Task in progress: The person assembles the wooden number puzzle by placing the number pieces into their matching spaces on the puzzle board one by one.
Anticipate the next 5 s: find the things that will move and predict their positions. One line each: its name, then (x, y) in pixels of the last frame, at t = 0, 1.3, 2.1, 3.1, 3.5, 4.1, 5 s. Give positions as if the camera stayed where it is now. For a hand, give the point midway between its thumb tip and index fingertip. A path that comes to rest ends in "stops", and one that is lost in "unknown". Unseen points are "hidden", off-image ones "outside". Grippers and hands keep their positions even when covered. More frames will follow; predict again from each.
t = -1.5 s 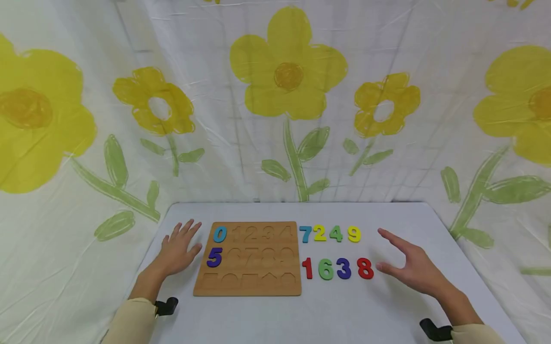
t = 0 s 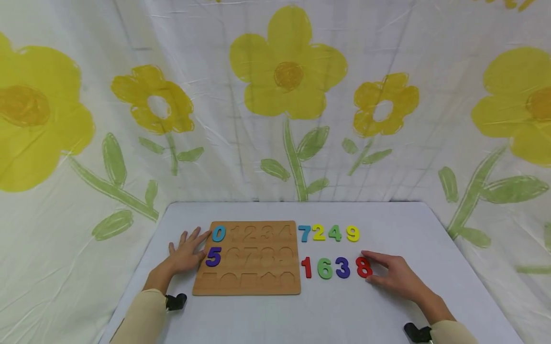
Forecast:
red number 8 piece: (363, 267) (336, 245) (291, 241) (268, 253) stops
right hand: (360, 267) (332, 246) (289, 242) (263, 255) (261, 256) (265, 249) (312, 250)

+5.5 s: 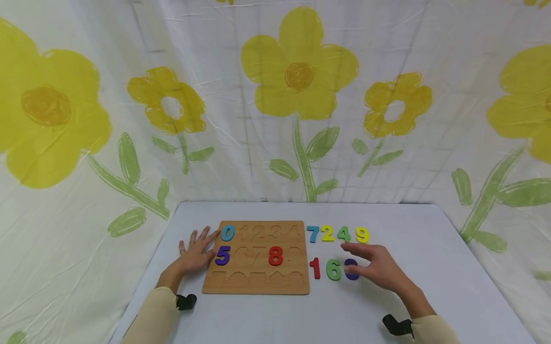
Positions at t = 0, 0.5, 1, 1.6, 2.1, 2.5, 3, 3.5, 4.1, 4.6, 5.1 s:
purple number 3 piece: (351, 269) (351, 269) (351, 269) (352, 269) (352, 261) (338, 246) (310, 234) (293, 229) (280, 229) (277, 232) (276, 233)
right hand: (339, 259) (348, 265) (348, 269) (347, 270) (348, 261) (335, 247) (306, 235) (288, 228) (275, 229) (272, 231) (270, 232)

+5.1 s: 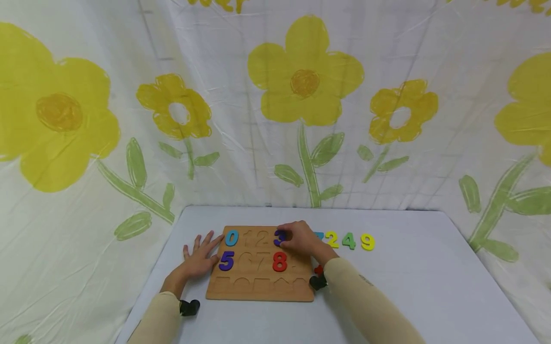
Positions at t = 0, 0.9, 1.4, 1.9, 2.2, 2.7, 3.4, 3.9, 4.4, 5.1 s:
green number 6 piece: (338, 277) (338, 277) (338, 277) (338, 277) (338, 277) (338, 277) (338, 277) (337, 277) (337, 276) (320, 256)
right hand: (274, 237) (279, 236) (301, 241) (325, 258) (336, 265) (338, 275) (334, 277) (333, 277) (333, 276) (317, 257)

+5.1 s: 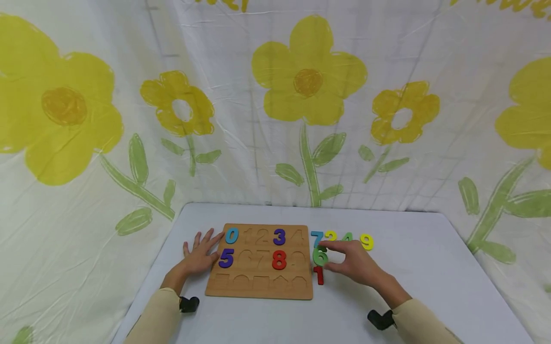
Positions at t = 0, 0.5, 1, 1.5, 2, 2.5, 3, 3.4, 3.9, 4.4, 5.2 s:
green number 6 piece: (320, 255) (288, 247) (260, 249) (246, 253) (243, 258) stops
right hand: (317, 256) (284, 247) (256, 249) (242, 253) (237, 256) (238, 259) (241, 259) (250, 255) (271, 259) (294, 265) (314, 272)

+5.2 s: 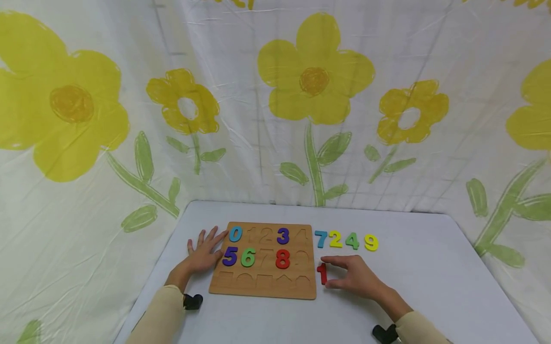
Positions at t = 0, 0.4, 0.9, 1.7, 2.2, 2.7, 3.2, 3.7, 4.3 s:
red number 1 piece: (323, 274) (322, 275) (323, 274) (310, 252) (291, 239) (272, 233) (256, 231) (252, 232) (252, 235)
right hand: (318, 272) (317, 274) (318, 273) (307, 251) (286, 238) (268, 232) (252, 230) (248, 232) (246, 234)

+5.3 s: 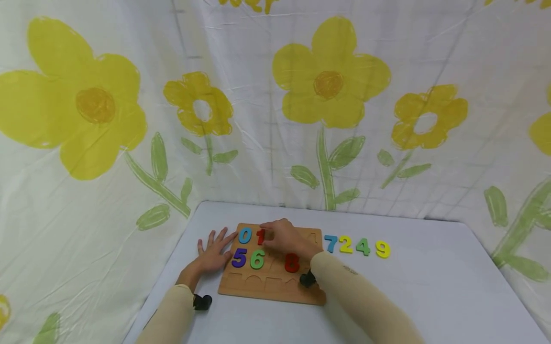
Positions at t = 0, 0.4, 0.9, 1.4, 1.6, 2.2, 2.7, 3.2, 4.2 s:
yellow number 9 piece: (382, 249) (382, 249) (382, 249) (382, 249) (382, 249) (382, 249) (382, 249) (383, 249) (363, 242)
right hand: (258, 236) (275, 235) (308, 239) (348, 242) (363, 243) (385, 246) (381, 248) (377, 249) (358, 242)

